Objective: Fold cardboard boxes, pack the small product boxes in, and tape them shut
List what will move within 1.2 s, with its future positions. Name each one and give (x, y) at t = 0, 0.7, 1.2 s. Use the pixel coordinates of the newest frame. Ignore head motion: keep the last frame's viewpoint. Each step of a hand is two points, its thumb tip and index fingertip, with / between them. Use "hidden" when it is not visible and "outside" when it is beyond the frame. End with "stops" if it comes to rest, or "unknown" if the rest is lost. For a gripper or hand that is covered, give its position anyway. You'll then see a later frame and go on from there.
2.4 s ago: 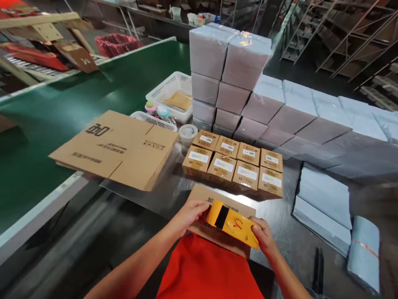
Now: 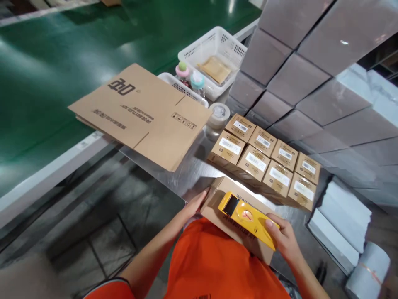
yellow tape dispenser: (248, 218) (285, 244) (302, 265)
printed cardboard shipping box: (235, 221) (238, 220) (244, 224)
left hand: (205, 192)/(210, 185) (208, 224)/(229, 186) (213, 232)/(235, 193)
right hand: (264, 218)/(270, 233) (300, 247)/(303, 259) (318, 271)/(316, 277)

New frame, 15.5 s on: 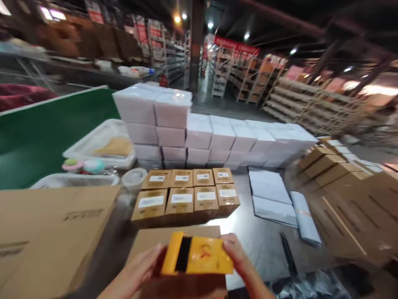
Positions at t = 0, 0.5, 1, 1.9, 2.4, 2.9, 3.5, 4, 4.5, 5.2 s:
yellow tape dispenser: (198, 254) (197, 250) (196, 247) (206, 246) hidden hidden (251, 254) (228, 262) (234, 263) (222, 244)
foldable cardboard shipping box: (171, 257) (171, 257) (171, 257) (190, 265) (190, 259) (176, 264) (185, 265) (178, 259) (182, 255) (163, 263)

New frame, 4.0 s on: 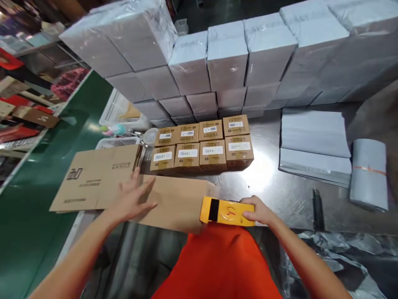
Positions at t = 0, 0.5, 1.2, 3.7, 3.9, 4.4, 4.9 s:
yellow tape dispenser: (229, 213) (242, 212) (229, 196) (260, 207) stops
foldable cardboard shipping box: (174, 204) (175, 203) (159, 206) hidden hidden hidden (184, 203)
small brown product box: (239, 150) (239, 150) (239, 150) (240, 154) (239, 152) (242, 161) (245, 165)
left hand: (154, 196)/(155, 176) (197, 195)/(188, 175) (200, 197)/(188, 176) unknown
right hand: (240, 214)/(245, 214) (244, 211)/(253, 215) (227, 195)/(233, 201) (239, 169)/(247, 145) (239, 170)/(238, 141) (244, 175)/(241, 151) (249, 178)/(248, 152)

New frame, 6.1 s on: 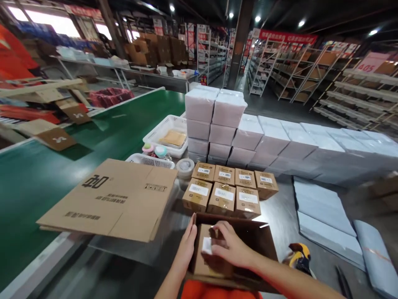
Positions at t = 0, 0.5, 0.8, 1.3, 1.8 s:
foldable cardboard shipping box: (233, 252) (227, 252) (228, 252) (229, 252) (223, 248)
small brown product box: (266, 184) (266, 184) (263, 184) (302, 214) (253, 249)
left hand: (194, 221)/(195, 214) (199, 228)/(190, 220) unknown
right hand: (212, 261)/(209, 236) (253, 194)/(246, 186) (266, 192)/(263, 171) (308, 223)/(314, 199) (268, 274)/(249, 233)

